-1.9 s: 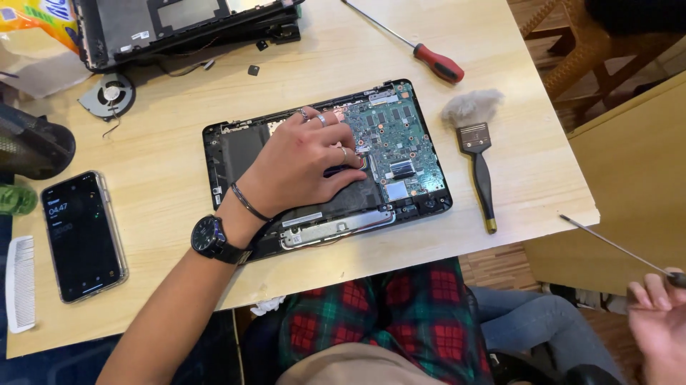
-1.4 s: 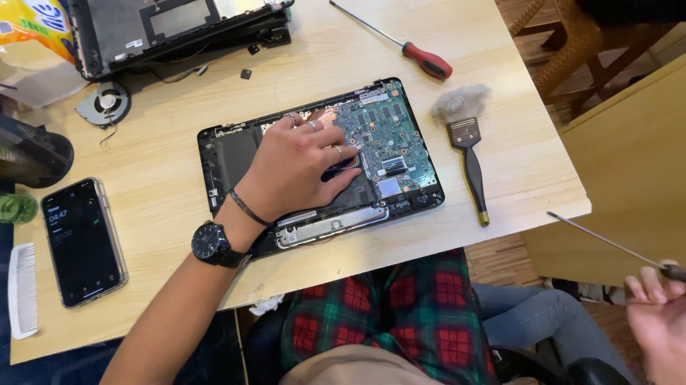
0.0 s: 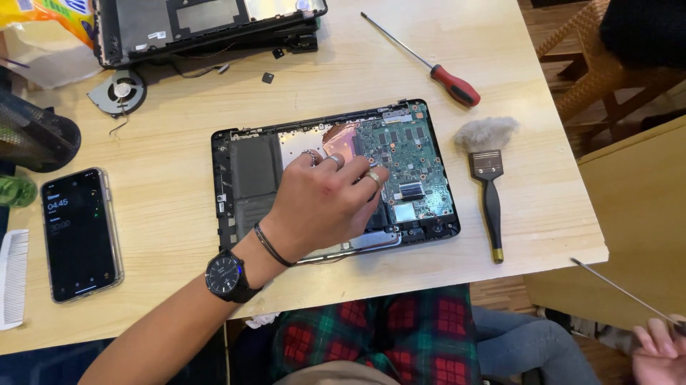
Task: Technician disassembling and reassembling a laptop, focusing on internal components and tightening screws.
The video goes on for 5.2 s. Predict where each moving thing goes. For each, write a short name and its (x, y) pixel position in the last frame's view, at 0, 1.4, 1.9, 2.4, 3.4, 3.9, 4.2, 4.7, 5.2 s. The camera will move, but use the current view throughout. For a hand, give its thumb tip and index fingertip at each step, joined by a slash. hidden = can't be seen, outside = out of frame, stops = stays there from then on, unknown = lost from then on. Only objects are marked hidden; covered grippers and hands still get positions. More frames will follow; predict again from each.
black-handled screwdriver: (641, 303) hidden hidden (335, 21) hidden hidden hidden (455, 102) (446, 107)
black laptop bottom cover with white stickers: (206, 19) (206, 19) (206, 19) (206, 19) outside outside (403, 94) (339, 170) (343, 173)
left hand: (374, 186)/(377, 175) (381, 184)/(364, 188) (368, 193)/(372, 183) (362, 187)/(382, 168) (57, 19)/outside (138, 52)/outside (214, 159)/(222, 129) (236, 204)/(191, 156) (247, 202)/(209, 162)

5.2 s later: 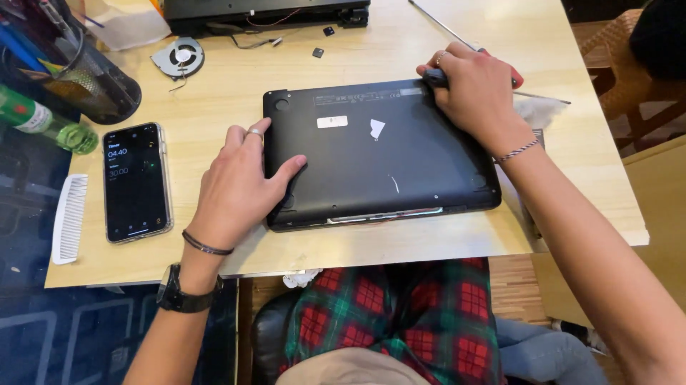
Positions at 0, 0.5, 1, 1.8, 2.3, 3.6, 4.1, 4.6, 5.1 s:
black-handled screwdriver: (488, 88) (488, 83) (494, 79) (533, 63) (483, 107) (480, 70) (518, 50) (522, 59) (516, 64)
slim black laptop with battery: (381, 163) (381, 163) (381, 163) (378, 140) (379, 152) (374, 156) (382, 142) (389, 146) (389, 156)
black laptop bottom cover with white stickers: (381, 150) (380, 149) (378, 146) (377, 135) (378, 147) (374, 154) (381, 142) (388, 145) (388, 156)
black vented laptop bottom cover: (268, 4) (268, 4) (268, 4) (268, 4) (268, 4) (268, 4) (268, 4) (268, 4) outside
left hand: (300, 157)/(264, 121) (357, 233)/(360, 152) (376, 220)/(374, 168) (393, 216)/(391, 166) (396, 215)/(385, 164) (336, 74)/(313, 97) (319, 19)/(303, 53) outside outside
right hand: (441, 77)/(430, 76) (426, 66)/(440, 78) (431, 56)/(447, 70) (463, 21)/(477, 41) (421, 99)/(411, 85) (400, 69)/(421, 84) (419, 36)/(450, 56) (440, 33)/(462, 59) (437, 44)/(454, 73)

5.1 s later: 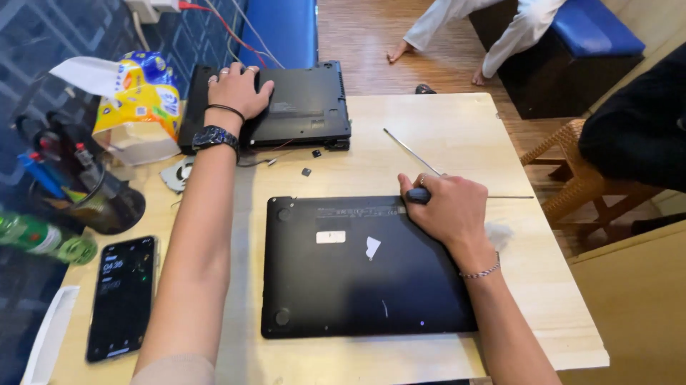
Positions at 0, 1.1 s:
black laptop with fan and copper heat pipe: (273, 128) (253, 117)
black vented laptop bottom cover: (270, 105) (253, 98)
left hand: (272, 82)/(256, 70) (264, 29)/(242, 60)

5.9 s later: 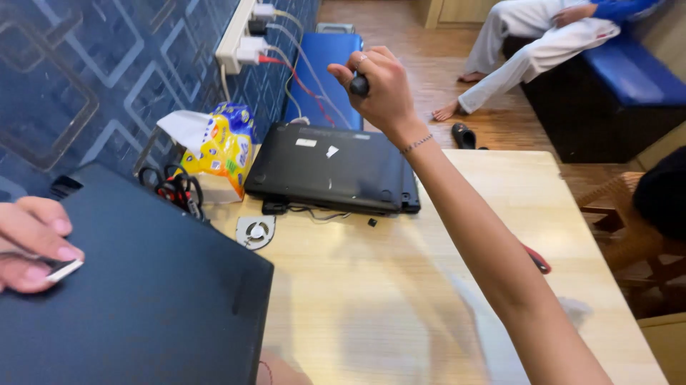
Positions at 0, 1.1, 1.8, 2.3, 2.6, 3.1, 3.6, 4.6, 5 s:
black-handled screwdriver: (360, 84) (590, 216) (601, 223) (613, 226) (614, 227) (650, 285) (469, 255) (454, 252) (453, 251)
black laptop with fan and copper heat pipe: (129, 294) (411, 303) (416, 307) stops
black vented laptop bottom cover: hidden (413, 300) (435, 319) (377, 205) (353, 158) (347, 156) stops
left hand: outside/(41, 282) (433, 228)/(411, 238) (461, 253)/(439, 247) (355, 152)/(389, 140) (347, 184)/(360, 180) (370, 199)/(380, 176) (433, 278)/(445, 282) (422, 284)/(414, 296) (425, 289)/(429, 293)
right hand: (330, 70)/(353, 76) (583, 205)/(578, 218) (590, 212)/(585, 225) (605, 212)/(591, 230) (607, 209)/(591, 230) outside/(663, 275) (474, 193)/(453, 232) (443, 199)/(432, 235) (433, 207)/(425, 242)

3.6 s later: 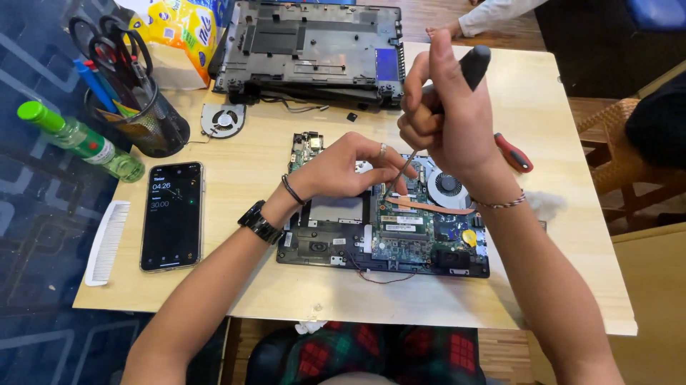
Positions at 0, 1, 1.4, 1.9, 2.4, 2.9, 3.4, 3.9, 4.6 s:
black-handled screwdriver: (434, 126) (419, 131) (418, 129) (435, 145) (427, 146) (439, 139) (436, 147) (425, 147) (435, 143)
left hand: (400, 174)/(413, 178) (391, 185)/(381, 197) (394, 190)/(397, 194) (394, 196)/(385, 194) (405, 204)/(397, 198) (407, 208)/(395, 198) (411, 201)/(411, 199) (406, 186)/(403, 184) (413, 206)/(404, 185)
right hand: (442, 38)/(419, 104) (408, 58)/(397, 115) (395, 69)/(390, 124) (417, 109)/(442, 119) (442, 117)/(432, 114) (409, 149)/(439, 124) (410, 166)/(421, 114) (431, 139)/(430, 102) (431, 127)/(443, 101)

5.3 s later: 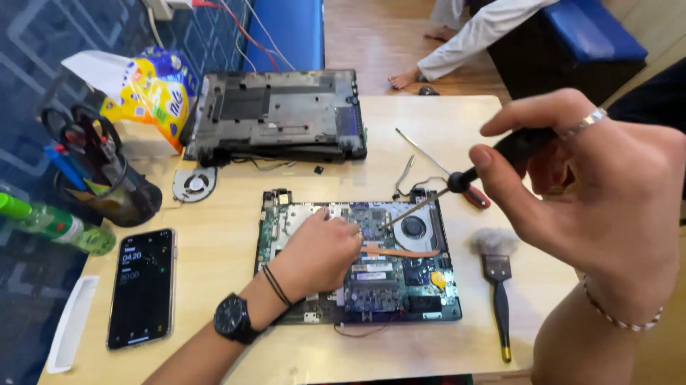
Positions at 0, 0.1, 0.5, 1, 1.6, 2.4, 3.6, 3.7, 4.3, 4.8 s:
black-handled screwdriver: (466, 179) (501, 164) (559, 170) (577, 165) (589, 162) (571, 190) (583, 195) (582, 198) (586, 198) (581, 194)
right hand: (471, 138)/(498, 130) (520, 128)/(548, 114) (612, 135)/(625, 132) unknown

